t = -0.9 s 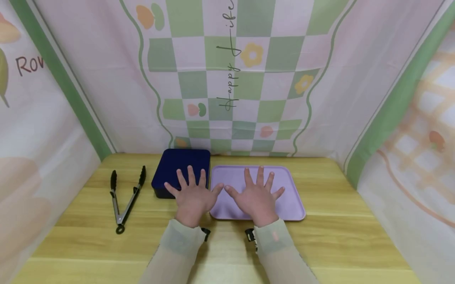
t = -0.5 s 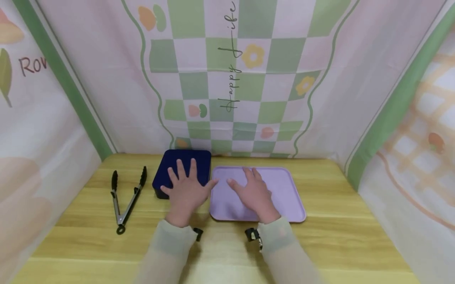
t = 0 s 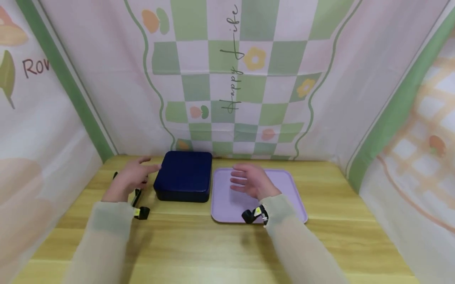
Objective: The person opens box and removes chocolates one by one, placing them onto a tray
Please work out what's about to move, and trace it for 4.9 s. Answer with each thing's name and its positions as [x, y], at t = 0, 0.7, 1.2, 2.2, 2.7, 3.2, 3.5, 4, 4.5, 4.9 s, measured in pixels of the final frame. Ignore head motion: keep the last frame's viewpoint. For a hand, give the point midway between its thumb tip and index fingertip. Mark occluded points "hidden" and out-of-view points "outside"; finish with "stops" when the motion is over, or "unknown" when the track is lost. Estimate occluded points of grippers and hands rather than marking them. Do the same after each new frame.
navy blue box lid: [184, 171] [183, 171] [184, 171] [182, 185] [179, 195] [172, 222] [169, 231] [172, 236] [173, 232] [173, 232]
left hand: [166, 161] [167, 177] [168, 176] [164, 179] [162, 189] [154, 216] [151, 227] [153, 231] [156, 227] [158, 224]
right hand: [243, 167] [218, 177] [218, 179] [222, 183] [220, 191] [215, 217] [213, 226] [212, 236] [213, 233] [211, 231]

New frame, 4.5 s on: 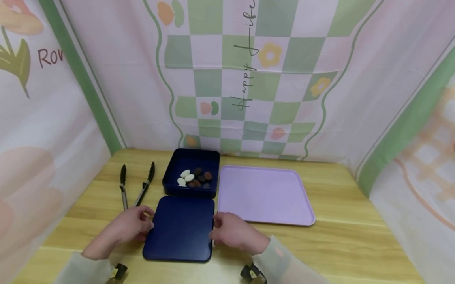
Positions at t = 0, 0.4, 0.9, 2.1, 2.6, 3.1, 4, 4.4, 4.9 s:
black-tipped metal tongs: [133, 196] [133, 196] [133, 196] [133, 196] [135, 197] [136, 194] [130, 186] [124, 180] [132, 170]
left hand: [163, 222] [166, 219] [166, 218] [162, 210] [137, 186] [141, 189] [128, 187] [125, 182] [136, 168]
right hand: [220, 231] [218, 228] [225, 221] [293, 210] stops

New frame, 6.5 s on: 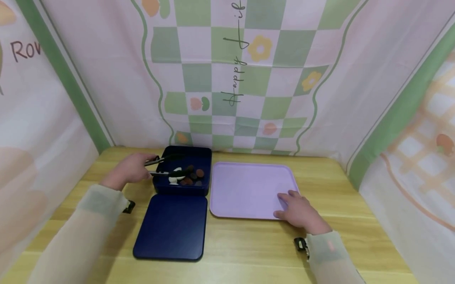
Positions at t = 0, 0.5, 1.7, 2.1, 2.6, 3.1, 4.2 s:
black-tipped metal tongs: [158, 167] [162, 167] [162, 164] [172, 158] [191, 161] [204, 168] [176, 153]
dark oval chocolate: [190, 167] [191, 166] [192, 157] [205, 150] [222, 155] [230, 165] [232, 171]
left hand: [162, 165] [167, 165] [167, 164] [176, 157] [197, 161] [210, 165] [181, 151]

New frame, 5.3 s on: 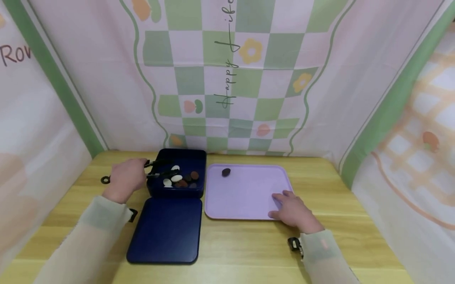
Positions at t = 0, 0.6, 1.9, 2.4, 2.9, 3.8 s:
black-tipped metal tongs: [150, 170] [153, 171] [162, 161] [200, 158] [221, 165] [216, 167]
white oval chocolate: [175, 168] [173, 168] [187, 149] [224, 151] [244, 161] [240, 173]
left hand: [154, 167] [155, 169] [169, 161] [207, 156] [226, 162] [221, 164]

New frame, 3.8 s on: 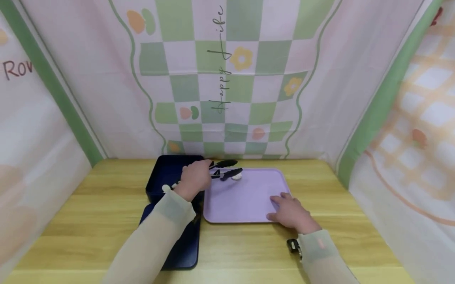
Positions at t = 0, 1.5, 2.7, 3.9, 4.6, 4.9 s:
black-tipped metal tongs: [213, 170] [168, 181] [170, 167] [233, 175] [229, 173] [210, 164]
brown oval chocolate: [192, 179] [192, 179] [192, 158] [252, 172] [252, 176] [252, 176]
left hand: [218, 167] [171, 175] [175, 167] [236, 173] [232, 170] [214, 161]

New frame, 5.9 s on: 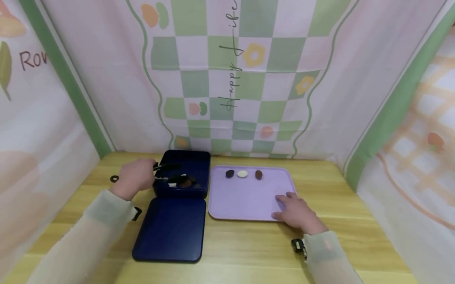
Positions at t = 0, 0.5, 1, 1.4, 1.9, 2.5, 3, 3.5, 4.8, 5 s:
black-tipped metal tongs: [159, 173] [158, 175] [158, 174] [161, 171] [168, 170] [197, 165] [237, 170] [253, 174] [200, 160] [183, 164]
white oval chocolate: [183, 176] [183, 176] [183, 169] [188, 160] [195, 159] [222, 156] [259, 165] [272, 170] [274, 174] [274, 174]
left hand: [161, 169] [160, 171] [160, 172] [165, 172] [172, 170] [203, 164] [242, 168] [257, 172] [206, 158] [189, 163]

